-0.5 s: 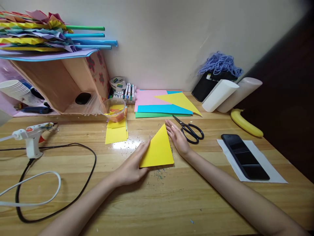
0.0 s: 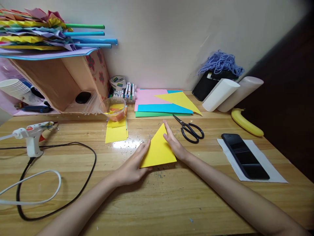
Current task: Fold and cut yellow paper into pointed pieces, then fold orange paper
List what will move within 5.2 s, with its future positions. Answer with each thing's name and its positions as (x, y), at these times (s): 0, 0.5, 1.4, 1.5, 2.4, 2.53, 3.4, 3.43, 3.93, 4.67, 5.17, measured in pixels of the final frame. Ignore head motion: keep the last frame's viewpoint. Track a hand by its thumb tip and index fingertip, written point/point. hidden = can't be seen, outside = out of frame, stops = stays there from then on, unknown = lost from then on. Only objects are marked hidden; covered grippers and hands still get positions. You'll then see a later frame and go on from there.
folded yellow paper triangle: (160, 149) (155, 145) (148, 136) (148, 136) (151, 138) (150, 137) (151, 136) (151, 136) (147, 129) (161, 115) (171, 114)
left hand: (151, 168)/(152, 140) (149, 163)/(149, 137) (143, 152)/(144, 137) (142, 152)/(143, 135) (139, 152)/(144, 136) (139, 148)/(145, 144) (148, 148)/(149, 158) (148, 148)/(148, 157) (139, 142)/(140, 146) (128, 135)/(131, 134) (132, 140)/(136, 136)
right hand: (165, 134)/(166, 120) (162, 138)/(161, 122) (160, 138)/(157, 131) (161, 137)/(157, 130) (159, 142)/(158, 126) (162, 137)/(162, 127) (160, 138)/(162, 150) (161, 137)/(163, 149) (173, 126)/(170, 135) (171, 125)/(168, 125) (171, 125)/(178, 114)

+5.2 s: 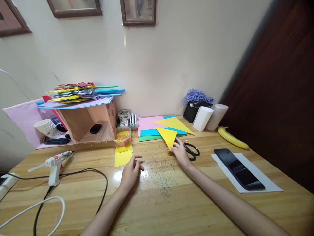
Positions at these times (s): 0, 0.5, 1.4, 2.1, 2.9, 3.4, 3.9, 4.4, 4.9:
folded yellow paper triangle: (168, 136) (184, 127) (179, 131) stops
blue paper sheet: (153, 132) (153, 132) (153, 130) (150, 133) (151, 127) (155, 130) (153, 130) (159, 129) (151, 128)
right hand: (170, 145)/(174, 136) (179, 137)/(185, 129) (167, 131)/(166, 131) (162, 134)/(159, 132) (163, 129)/(162, 130) (162, 132)/(162, 131) (164, 133)/(157, 129) (164, 131)/(156, 130) (159, 133)/(159, 133)

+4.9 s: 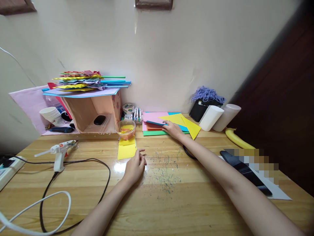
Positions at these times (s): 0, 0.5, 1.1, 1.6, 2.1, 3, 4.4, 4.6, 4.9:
orange paper sheet: (155, 125) (154, 125) (161, 103) (160, 130) (178, 179) (172, 180) stops
blue paper sheet: (157, 123) (157, 123) hidden hidden (163, 128) (156, 125) hidden (157, 122) (157, 119)
left hand: (143, 157)/(145, 151) (143, 157)/(145, 151) (144, 158)/(145, 152) (131, 148)/(141, 145) (142, 154)/(136, 145) (135, 155)/(139, 152) stops
right hand: (163, 129)/(163, 129) (163, 128)/(162, 128) (171, 104)/(169, 104) (187, 105)/(181, 105) (177, 144)/(176, 147) (165, 127)/(163, 127) unknown

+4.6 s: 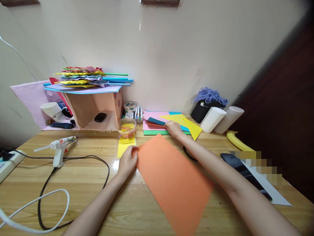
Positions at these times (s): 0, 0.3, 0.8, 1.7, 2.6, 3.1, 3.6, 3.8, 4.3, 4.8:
orange paper sheet: (155, 125) (156, 123) (158, 119) (181, 100) (166, 179) (166, 158) (173, 145) (172, 143) (158, 158) (152, 161)
blue paper sheet: (158, 121) (158, 119) (153, 113) (181, 126) stops
left hand: (136, 153)/(138, 149) (136, 154)/(138, 149) (136, 153)/(138, 149) (135, 151)/(137, 147) (133, 145)/(129, 139) (131, 146)/(131, 141) (139, 147)/(147, 150) (147, 154)/(150, 151) (139, 148)/(143, 147) (134, 145)/(141, 145)
right hand: (168, 127)/(166, 128) (167, 125)/(166, 126) (164, 124)/(169, 126) (207, 89)/(206, 91) (172, 148)/(173, 146) (177, 140)/(177, 139) (191, 145)/(192, 143) (190, 148)/(191, 144) (182, 160)/(172, 151) (173, 178)/(161, 176)

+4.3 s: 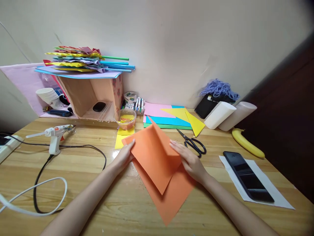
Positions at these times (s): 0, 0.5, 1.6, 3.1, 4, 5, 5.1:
orange paper sheet: (156, 156) (152, 157) (151, 143) (142, 134) stops
left hand: (137, 141)/(141, 139) (132, 137)/(139, 138) (141, 119)/(146, 120) (135, 105)/(139, 106) (137, 105)/(139, 108) (137, 106)/(141, 109) (138, 106)/(141, 109)
right hand: (182, 155)/(172, 146) (171, 173)/(158, 170) (166, 124)/(161, 116) (152, 113)/(148, 109) stops

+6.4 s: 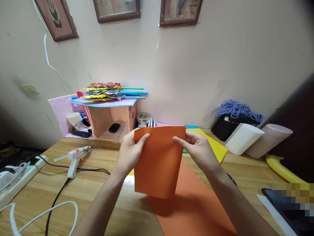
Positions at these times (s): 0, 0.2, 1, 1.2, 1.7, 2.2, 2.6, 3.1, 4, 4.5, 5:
orange paper sheet: (158, 161) (157, 171) (158, 173) (157, 168) (165, 156) (160, 149) (160, 148) (162, 140) (162, 128) (157, 123) (154, 121)
left hand: (151, 134)/(151, 135) (150, 134)/(150, 132) (152, 136)/(152, 137) (150, 135)/(150, 137) (155, 139)/(159, 139) (151, 135)/(151, 139) (149, 133)/(150, 139) (153, 137)/(154, 141) (151, 135)/(152, 140) (146, 131)/(147, 132) (143, 130)/(144, 130)
right hand: (176, 137)/(170, 133) (178, 136)/(171, 131) (187, 130)/(187, 142) (178, 136)/(175, 140) (180, 135)/(176, 131) (175, 138)/(171, 137) (176, 136)/(169, 133) (176, 137)/(172, 136) (179, 134)/(173, 134) (172, 142)/(176, 154) (171, 146)/(173, 152)

